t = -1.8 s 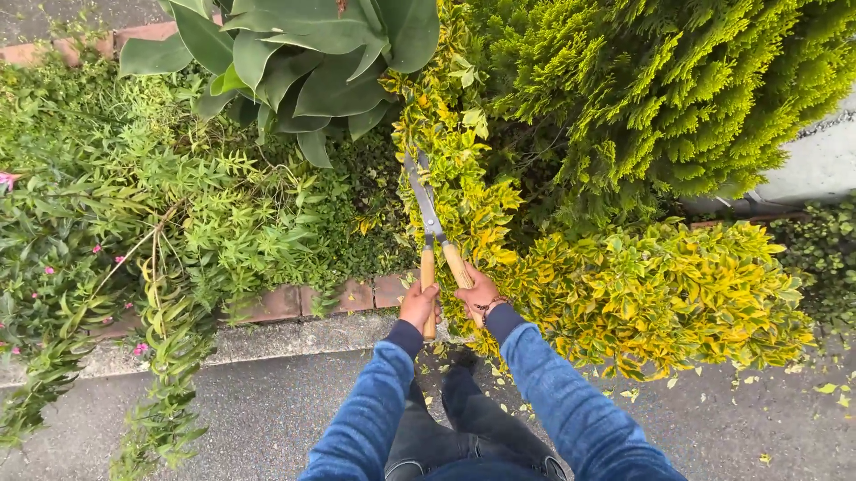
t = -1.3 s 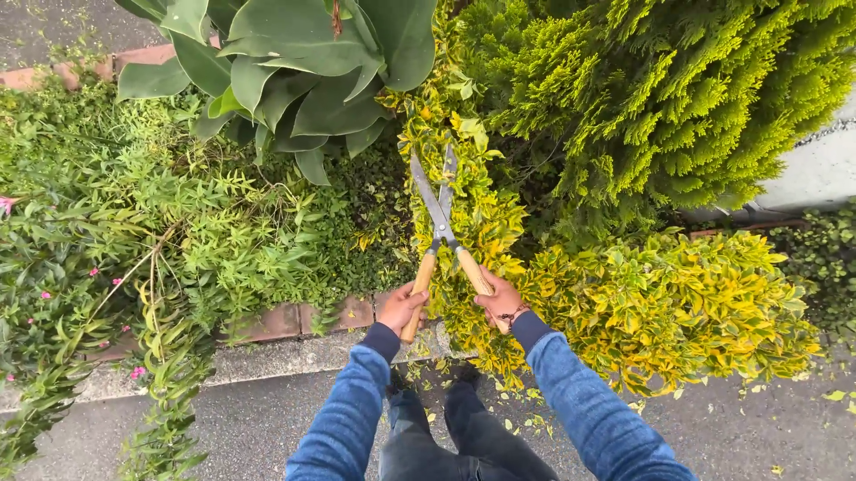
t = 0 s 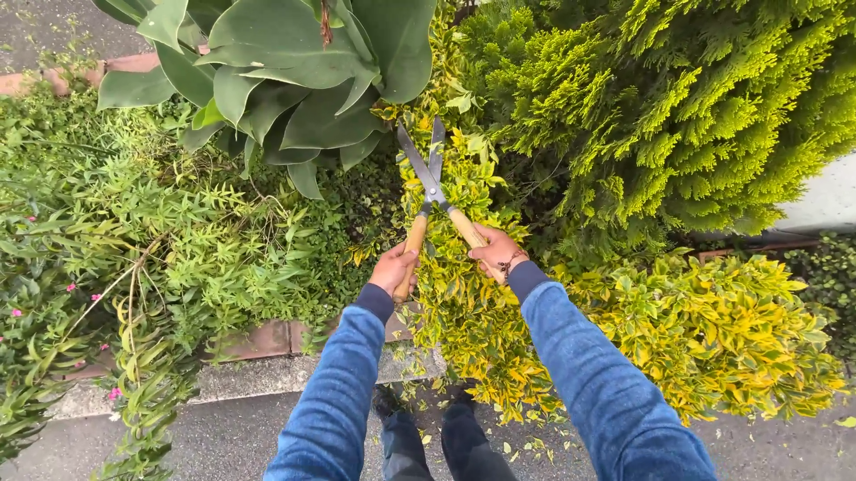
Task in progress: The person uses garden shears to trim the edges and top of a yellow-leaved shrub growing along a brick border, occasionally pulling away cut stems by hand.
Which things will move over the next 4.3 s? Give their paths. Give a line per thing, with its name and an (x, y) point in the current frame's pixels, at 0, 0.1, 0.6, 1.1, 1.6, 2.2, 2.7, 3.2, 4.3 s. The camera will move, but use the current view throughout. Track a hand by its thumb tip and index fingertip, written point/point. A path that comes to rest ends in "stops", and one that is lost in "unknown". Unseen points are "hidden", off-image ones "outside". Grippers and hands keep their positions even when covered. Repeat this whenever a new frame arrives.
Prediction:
garden shears with wooden handles: (433, 192) (434, 186) (450, 190) (471, 237) (452, 218) (473, 271) (463, 249) (463, 252) (459, 232)
left hand: (414, 253)/(411, 244) (416, 244)/(413, 234) (446, 248)/(442, 241) (431, 302)/(426, 284) (454, 283)/(444, 272) (436, 341)/(429, 321) (463, 319)/(449, 308) (464, 324)/(448, 312) (452, 298)/(439, 287)
right hand: (470, 255)/(474, 226) (468, 247)/(473, 220) (467, 258)/(477, 230) (529, 308)/(525, 274) (476, 288)/(485, 258) (531, 345)/(528, 310) (489, 324)/(498, 294) (486, 330)/(496, 300) (476, 308)/(487, 277)

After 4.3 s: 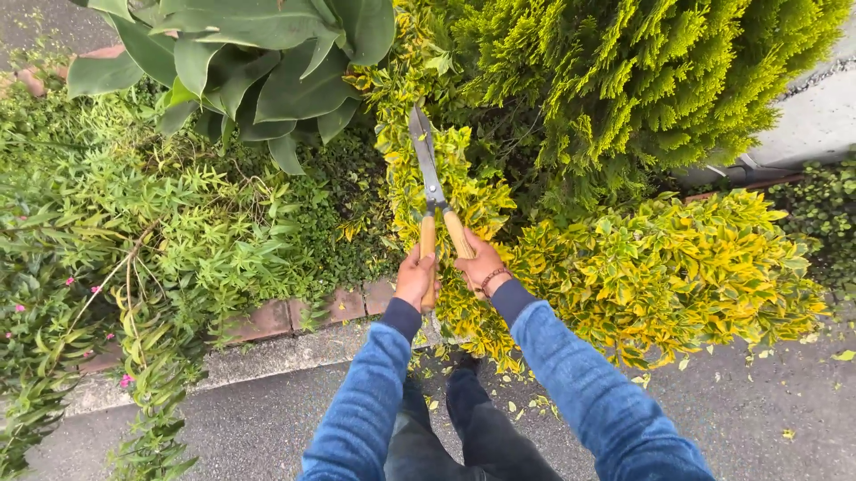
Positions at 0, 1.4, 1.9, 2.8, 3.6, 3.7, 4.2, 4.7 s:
garden shears with wooden handles: (433, 190) (472, 359) (443, 403) outside outside outside (747, 373) (808, 315)
left hand: (431, 255)/(420, 247) (416, 434)/(419, 402) outside/(397, 450) outside outside outside (632, 398)/(634, 364) (718, 340)/(703, 344)
right hand: (456, 263)/(466, 233) (541, 438)/(535, 397) outside/(491, 449) outside outside outside outside outside

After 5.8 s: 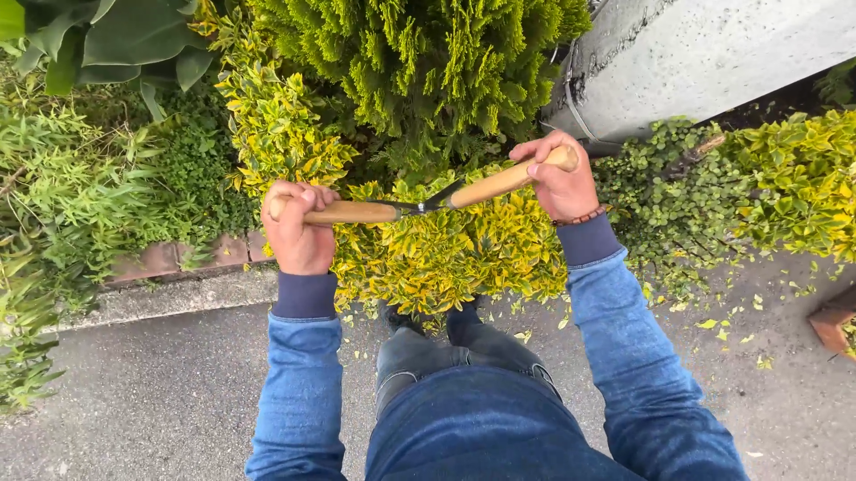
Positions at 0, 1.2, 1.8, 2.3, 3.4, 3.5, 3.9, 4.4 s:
garden shears with wooden handles: (424, 207) (507, 180) (558, 165) (593, 167) (555, 157) (544, 161) (522, 151) (531, 181)
left hand: (309, 188)/(301, 202) (416, 150)/(405, 161) (473, 128)/(461, 139) (540, 126)/(529, 136) (479, 137)/(465, 146) (483, 153)/(473, 161) (478, 164)/(468, 174) (481, 210)/(467, 218)
right hand: (527, 165)/(543, 160) (599, 146)/(620, 138) (660, 130)/(680, 125) (678, 134)/(701, 128) (646, 141)/(668, 135) (616, 157)/(634, 151) (600, 174)/(617, 172) (691, 220)/(649, 224)

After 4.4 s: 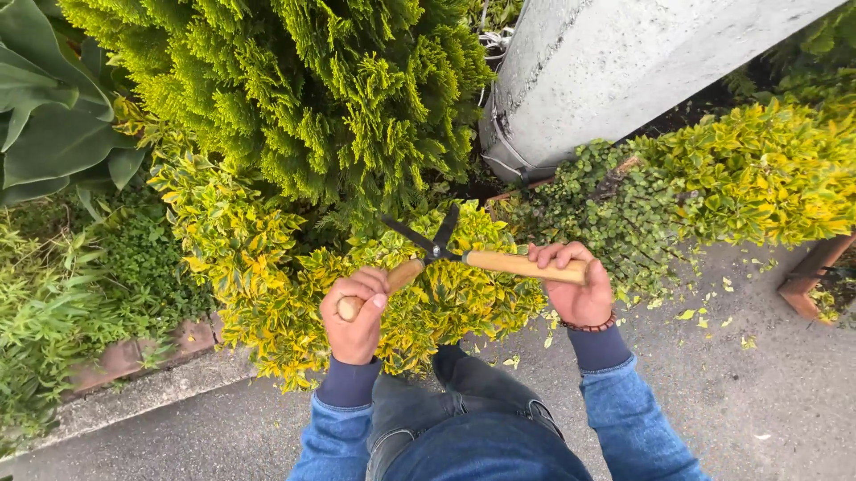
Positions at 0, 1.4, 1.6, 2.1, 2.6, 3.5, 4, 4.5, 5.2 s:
garden shears with wooden handles: (436, 251) outside outside (842, 398) outside outside outside outside outside
left hand: (387, 294)/(375, 303) outside outside outside/(714, 459) outside outside outside outside outside
right hand: (597, 260)/(562, 268) outside outside outside outside outside outside outside outside

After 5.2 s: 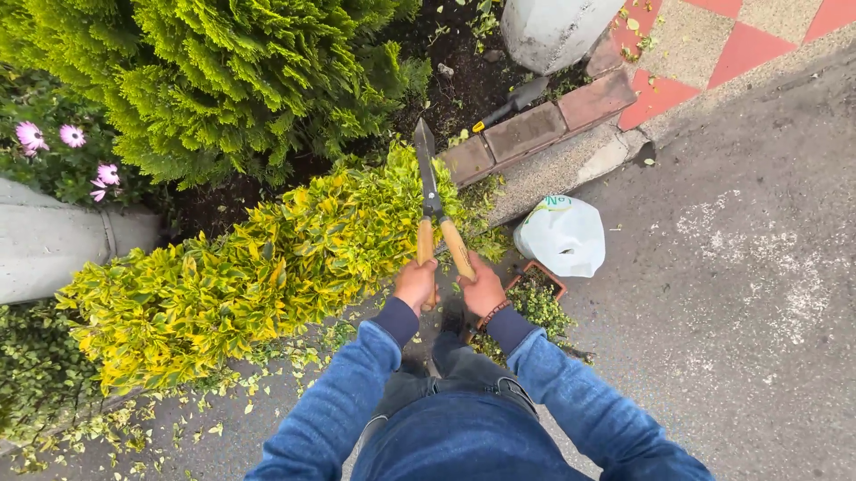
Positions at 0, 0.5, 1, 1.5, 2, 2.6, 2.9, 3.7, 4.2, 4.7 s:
garden shears with wooden handles: (432, 198) (420, 208) (366, 202) (347, 147) (383, 100) (386, 84) (355, 83) (351, 121) (267, 126) (264, 126)
left hand: (435, 262)/(432, 270) (373, 291)/(374, 261) (288, 272)/(302, 235) (258, 134)/(266, 148) (321, 85)/(323, 99) (374, 85)/(373, 86) (280, 83)/(276, 94) (347, 120)/(343, 122) (276, 141)/(269, 153) (267, 161)/(266, 175)
right hand: (458, 278)/(471, 253) (533, 272)/(525, 259) (496, 182)/(506, 176) (458, 50)/(464, 63) (460, 19)/(470, 31) (397, 59)/(408, 63) (458, 25)/(469, 37) (374, 107)/(386, 108) (379, 118)/(384, 128) (388, 136)/(399, 138)

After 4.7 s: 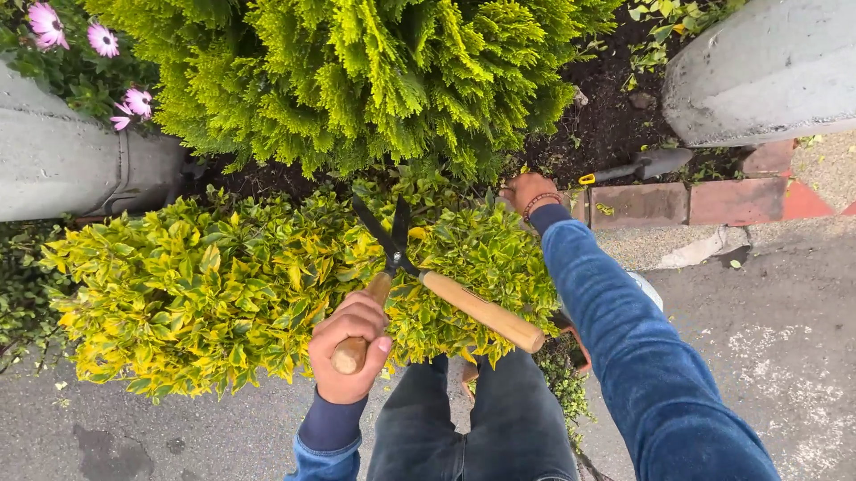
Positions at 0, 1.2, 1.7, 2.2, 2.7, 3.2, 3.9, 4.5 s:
garden shears with wooden handles: (397, 259) (510, 221) (517, 198) (597, 205) (525, 189) (577, 172) (738, 356) hidden
thin brown stick: hidden (515, 198) (547, 218) (523, 194) (471, 164) (525, 179) (672, 292) (640, 377)
left hand: (391, 338)/(379, 343) (502, 284)/(486, 293) (507, 259)/(493, 264) (574, 240)/(546, 255) (505, 227)/(490, 211) (597, 232)/(575, 240) outside/(699, 463) unknown
right hand: (499, 191)/(510, 196) (548, 218)/(542, 212) (564, 238)/(562, 245) (523, 215)/(522, 198) (489, 175)/(490, 179) (524, 209)/(524, 215) (650, 316)/(634, 318) (599, 435)/(589, 411)

